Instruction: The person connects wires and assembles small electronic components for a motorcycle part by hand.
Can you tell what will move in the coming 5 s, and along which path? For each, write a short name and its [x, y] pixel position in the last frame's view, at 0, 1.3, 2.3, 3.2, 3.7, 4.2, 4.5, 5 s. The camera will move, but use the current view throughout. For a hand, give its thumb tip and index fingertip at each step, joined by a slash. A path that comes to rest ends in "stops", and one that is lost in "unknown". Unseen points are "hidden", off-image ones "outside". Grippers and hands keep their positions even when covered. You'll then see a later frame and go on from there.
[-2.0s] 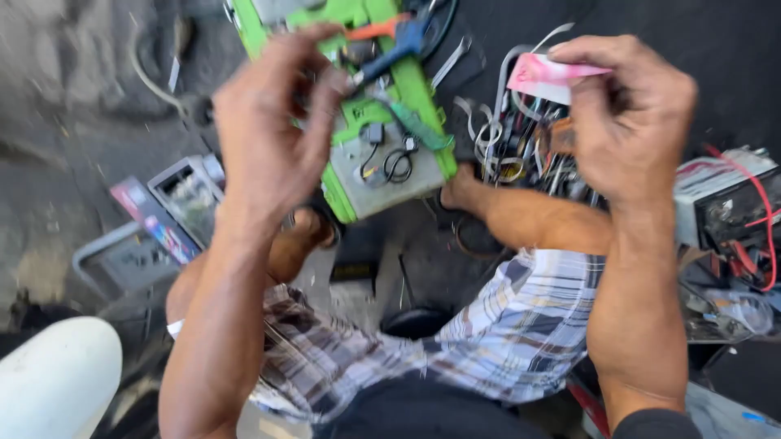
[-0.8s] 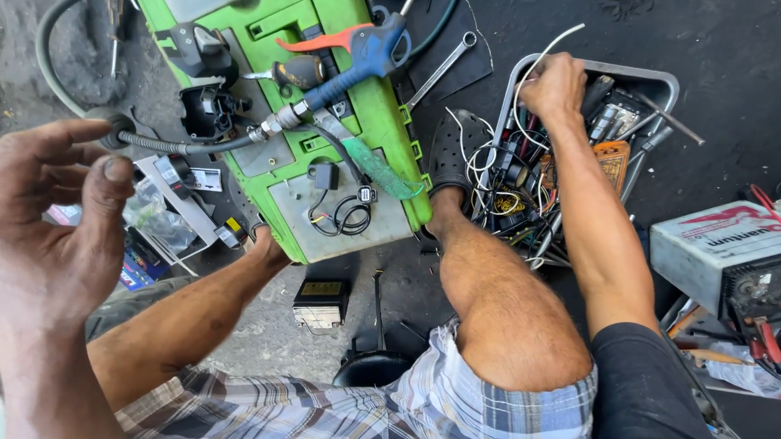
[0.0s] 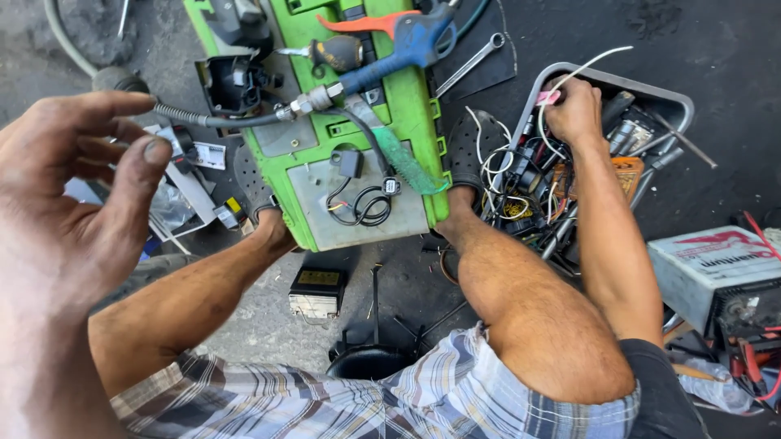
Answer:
black handlebar switch assembly with cable: [238, 61] [238, 61] [238, 61] [251, 41] [284, 54] [304, 25] [274, 23] outside
blue air blow gun with hose: [397, 59] [397, 59] [397, 59] [397, 59] [394, 57] [392, 56] [448, 10] [426, 84]
right hand: [546, 97]/[543, 94] [532, 97]/[535, 82] [691, 52]/[695, 89] [263, 41]/outside [297, 69]/outside [313, 33]/outside [278, 14]/outside outside

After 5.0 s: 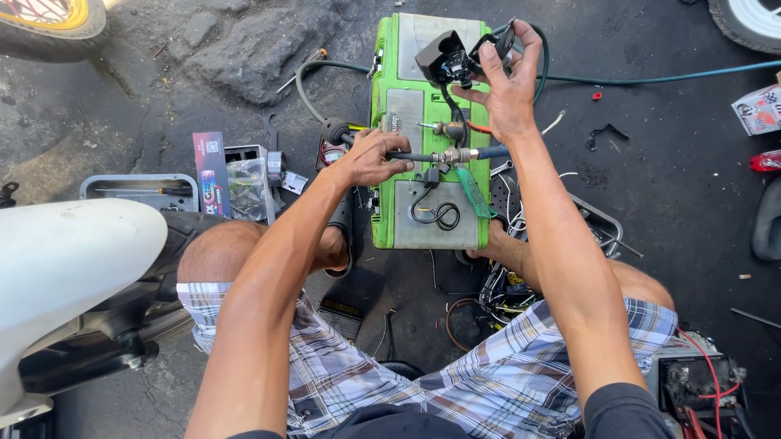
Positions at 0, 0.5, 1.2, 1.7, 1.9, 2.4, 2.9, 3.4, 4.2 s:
black handlebar switch assembly with cable: [464, 57] [542, 26] [558, 161] [463, 268] [410, 242] [260, 66] [342, 72] [352, 56] [345, 47]
blue air blow gun with hose: [494, 151] [500, 138] [496, 132] stops
left hand: [412, 166]/[405, 161] [408, 156]/[410, 153] [476, 140]/[507, 120] [405, 247]/[446, 230] [351, 230]/[390, 205] [221, 64]/[252, 52] [207, 59]/[227, 64] [181, 49]/[212, 44] [171, 43]/[200, 43]
right hand: [490, 56]/[513, 25] [587, 18]/outside [533, 167]/[592, 95] [476, 296]/[503, 205] [515, 260]/[535, 217] [416, 163]/[416, 160] [408, 153]/[413, 152] [426, 153]/[426, 149] [415, 181]/[425, 156]

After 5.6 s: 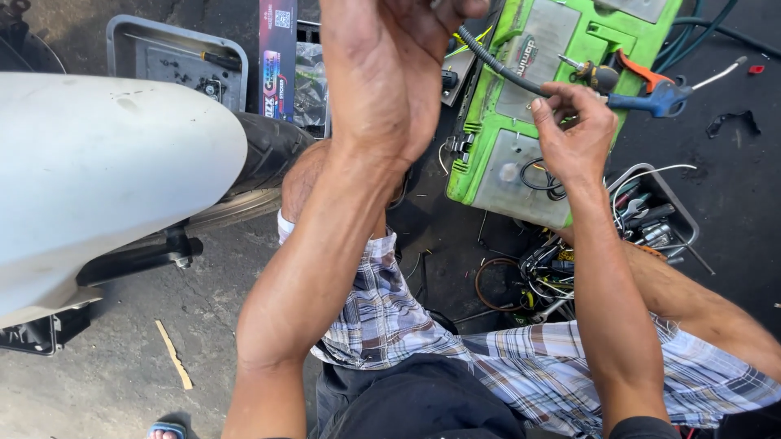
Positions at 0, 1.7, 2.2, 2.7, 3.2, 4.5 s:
black handlebar switch assembly with cable: hidden [234, 69] outside [572, 263] [576, 333] [567, 334]
small black relay with coiled wire: [563, 118] [563, 146] stops
small metal toggle switch: hidden hidden [480, 95] [668, 362] [612, 358] [583, 411]
right hand: [535, 101]/[540, 89] [398, 65]/[405, 62] [478, 95]/[488, 84] [661, 368]/[680, 366] [613, 369]/[619, 364] [577, 399]/[576, 388]

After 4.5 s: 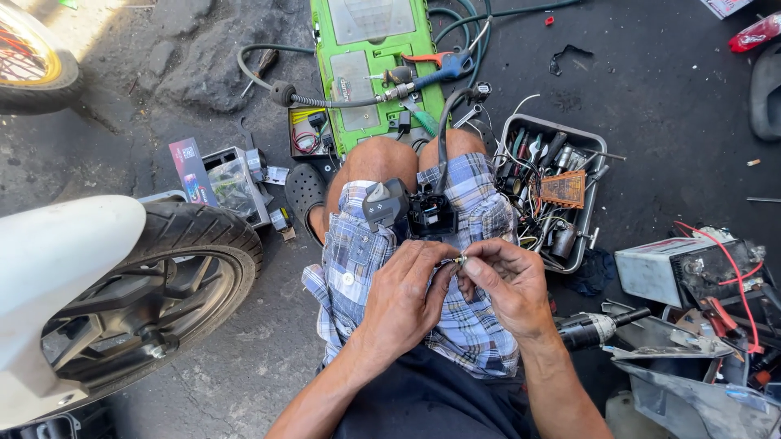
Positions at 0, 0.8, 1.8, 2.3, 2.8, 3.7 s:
small metal toggle switch: [459, 260] [460, 263] [467, 266] [448, 271] [446, 285] [453, 282]
left hand: [451, 263]/[458, 252] [459, 261]/[459, 265] [470, 265]/[468, 260] [441, 260]/[446, 267] [446, 263]/[444, 294] [448, 281]/[449, 271]
right hand: [468, 262]/[466, 256] [464, 272]/[462, 260] [463, 278]/[465, 264] [448, 283]/[450, 264] [441, 293]/[447, 280] [451, 292]/[457, 280]

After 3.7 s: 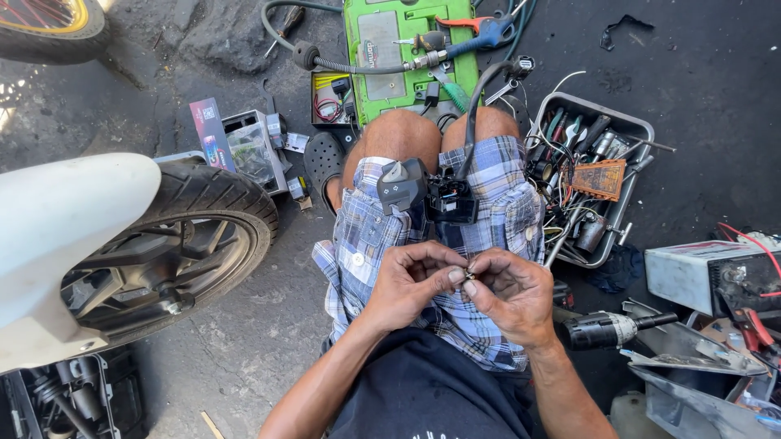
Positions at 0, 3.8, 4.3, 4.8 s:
right hand: [464, 285]/[472, 273] [495, 234]/[494, 222] unknown

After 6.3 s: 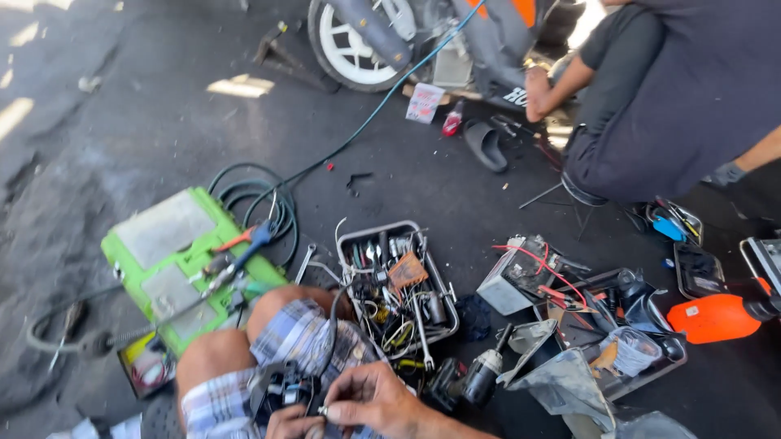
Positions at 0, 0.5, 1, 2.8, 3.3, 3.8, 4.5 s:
small metal toggle switch: [323, 411] [320, 403] [317, 396] hidden hidden hidden [321, 387]

